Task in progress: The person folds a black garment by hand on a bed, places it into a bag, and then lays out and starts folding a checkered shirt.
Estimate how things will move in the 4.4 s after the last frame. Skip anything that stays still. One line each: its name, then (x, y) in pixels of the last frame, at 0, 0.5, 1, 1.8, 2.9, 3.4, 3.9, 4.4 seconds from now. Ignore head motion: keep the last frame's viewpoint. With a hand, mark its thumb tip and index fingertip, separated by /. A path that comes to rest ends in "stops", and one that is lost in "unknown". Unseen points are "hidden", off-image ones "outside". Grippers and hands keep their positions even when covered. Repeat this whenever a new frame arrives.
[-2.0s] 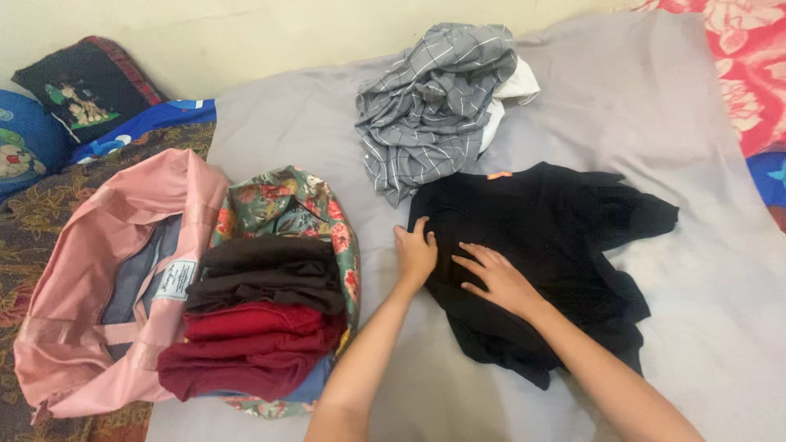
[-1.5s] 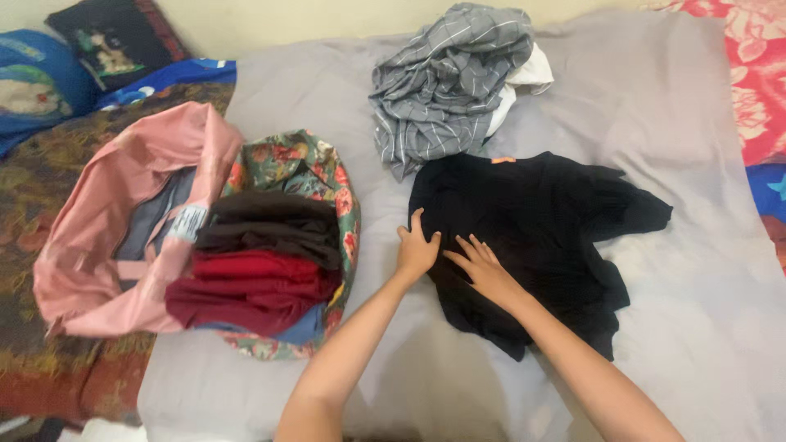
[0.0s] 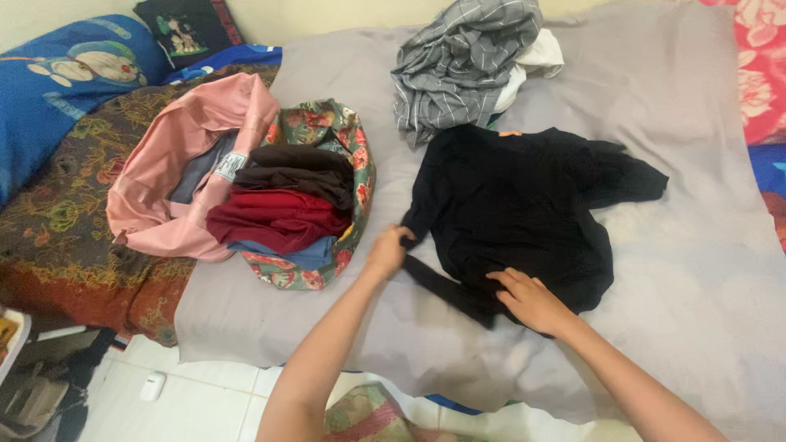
black long-sleeved shirt: (518, 227) (515, 223) (506, 229) (511, 236) (508, 245) (512, 258) (498, 265) (498, 263)
left hand: (398, 247)/(411, 237) (489, 310)/(471, 265) (419, 279)/(431, 266) (383, 268)/(385, 244) (410, 332)/(410, 334) (507, 263)/(507, 242) (558, 253)/(551, 225) (568, 263)/(564, 232)
right hand: (500, 294)/(490, 275) (501, 317)/(488, 274) (568, 308)/(559, 286) (508, 323)/(503, 306) (606, 363)/(574, 343) (602, 252)/(597, 249) (574, 214)/(559, 223) (591, 205)/(601, 201)

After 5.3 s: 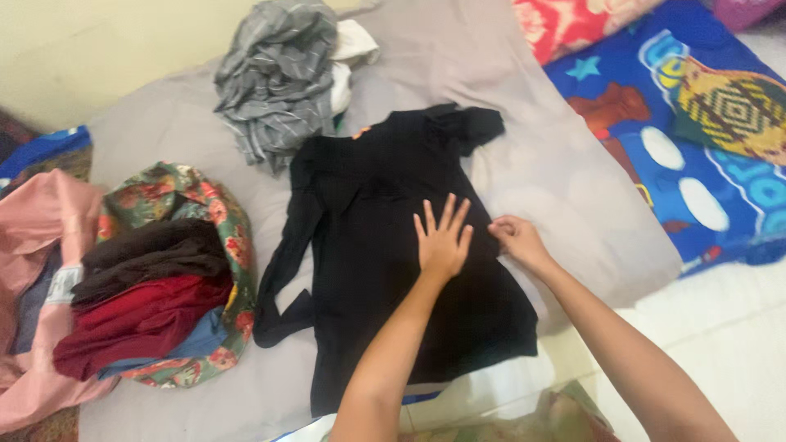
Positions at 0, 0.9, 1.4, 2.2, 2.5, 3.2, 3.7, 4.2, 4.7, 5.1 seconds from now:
black long-sleeved shirt: (407, 252) (410, 248) (404, 235) (405, 222) (405, 221) (417, 232) (423, 233) (422, 230) (421, 225) (429, 228)
left hand: (473, 228)/(468, 200) (469, 237)/(448, 205) (299, 217)/(292, 208) (298, 185)/(288, 167) (311, 188)/(310, 166) (298, 167)/(295, 171) (347, 153)/(348, 156) (350, 164)/(349, 158) (344, 179)/(337, 169) (347, 209)/(342, 213)
right hand: (490, 228)/(491, 228) (535, 304)/(546, 299) (353, 255)/(351, 244) (302, 235)/(305, 231) (317, 254)/(323, 252) (337, 276)/(343, 264) (359, 273)/(368, 270) (344, 212)/(342, 189) (369, 199)/(370, 181) (380, 180)/(395, 165)

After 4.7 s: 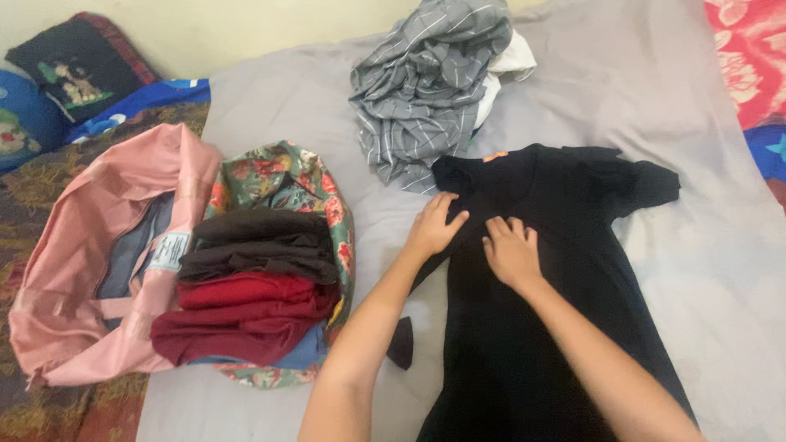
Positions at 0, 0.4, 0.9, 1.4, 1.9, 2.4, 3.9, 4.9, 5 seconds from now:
black long-sleeved shirt: (544, 290) (546, 292) (543, 286) (540, 278) (544, 273) (544, 277) (551, 310) (559, 294) (560, 295)
left hand: (465, 214)/(455, 199) (458, 247)/(447, 247) (463, 234)/(459, 230) (461, 229)/(448, 222) (459, 227)/(450, 232) (447, 240)/(435, 241) (452, 358)/(453, 351) (516, 381)/(490, 376) (505, 375)/(479, 369)
right hand: (486, 242)/(490, 221) (499, 220)/(514, 205) (510, 200)/(528, 199) (501, 152)/(505, 158) (488, 154)/(492, 153) (466, 210)/(461, 191) (501, 282)/(495, 269) (492, 262)/(489, 240) (487, 263)/(485, 241)

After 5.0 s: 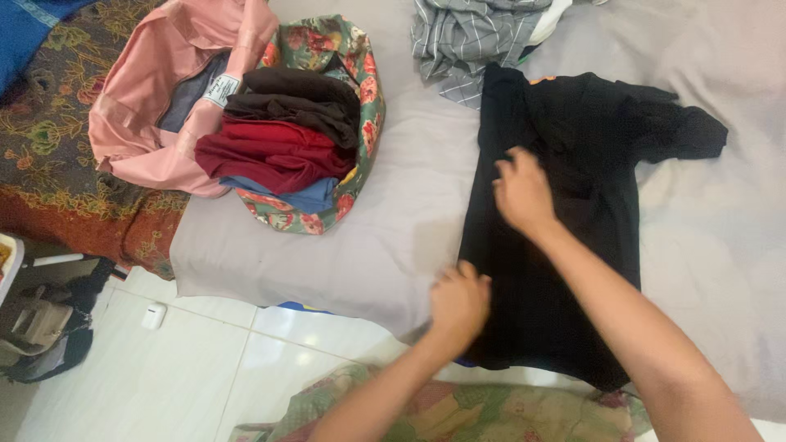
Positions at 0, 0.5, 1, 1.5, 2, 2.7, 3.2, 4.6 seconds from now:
black long-sleeved shirt: (559, 221) (560, 221) (560, 225) (562, 215) (556, 223) (562, 208) (560, 204) (559, 219)
left hand: (486, 279)/(463, 269) (456, 279)/(444, 275) (497, 254)/(478, 221) (510, 291)/(497, 247) (503, 238)/(486, 202) (500, 234)/(482, 200) (502, 228)/(489, 192) (516, 116)/(503, 113)
right hand: (499, 184)/(503, 163) (464, 204)/(478, 174) (487, 182)/(487, 157) (483, 169)/(494, 143) (492, 169)/(498, 146) (494, 146)/(493, 122) (499, 139)/(504, 117) (506, 222)/(504, 202)

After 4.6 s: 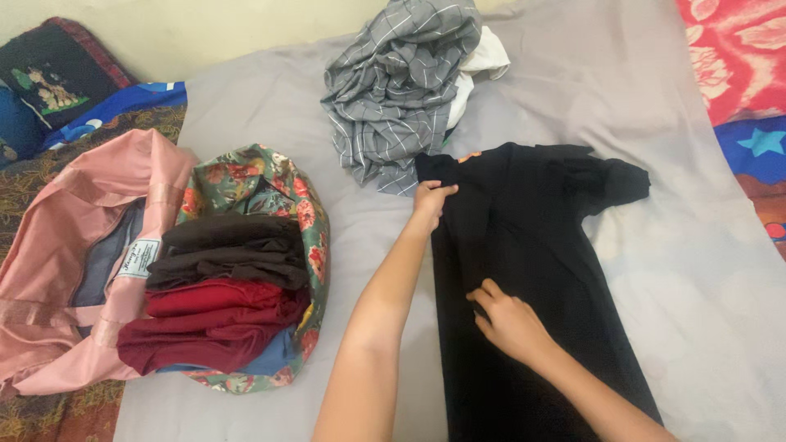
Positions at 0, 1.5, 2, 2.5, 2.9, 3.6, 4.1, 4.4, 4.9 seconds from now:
left hand: (455, 186)/(442, 184) (456, 238)/(453, 240) (466, 269)/(465, 260) (471, 282)/(466, 275) (461, 295)/(431, 256) (454, 296)/(444, 271) (468, 317)/(436, 274) (478, 355)/(469, 317) (476, 388)/(473, 349)
right hand: (477, 318)/(470, 296) (484, 213)/(485, 215) (484, 209)/(486, 212) (479, 231)/(482, 213) (477, 272)/(484, 260) (494, 283)/(487, 275) (495, 307)/(492, 277) (494, 329)/(482, 314) (497, 352)/(491, 339)

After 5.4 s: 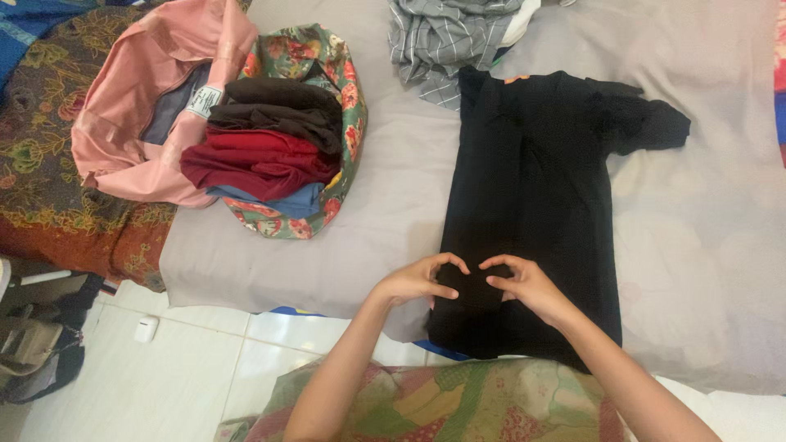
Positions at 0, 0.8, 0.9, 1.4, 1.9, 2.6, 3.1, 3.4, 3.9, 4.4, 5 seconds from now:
black long-sleeved shirt: (531, 214) (534, 217) (533, 214) (532, 210) (530, 209) (513, 228) (507, 230) (502, 224) (485, 225) (484, 223) (491, 224)
left hand: (457, 298)/(464, 274) (477, 246)/(472, 215) (477, 237)/(472, 206) (476, 196)/(470, 168) (479, 159)/(483, 127) (493, 168)/(507, 136) (573, 172)/(579, 174) (574, 152)/(583, 153) (502, 140)/(519, 130) (502, 148)/(508, 138) (502, 177)/(515, 147)
right hand: (486, 280)/(481, 271) (484, 235)/(490, 209) (484, 221)/(490, 196) (486, 196)/(491, 171) (463, 205)/(479, 180) (494, 212)/(509, 189) (559, 233)/(586, 221) (549, 241)/(566, 238) (484, 245)/(494, 229) (485, 224)/(493, 220) (497, 197)/(512, 174)

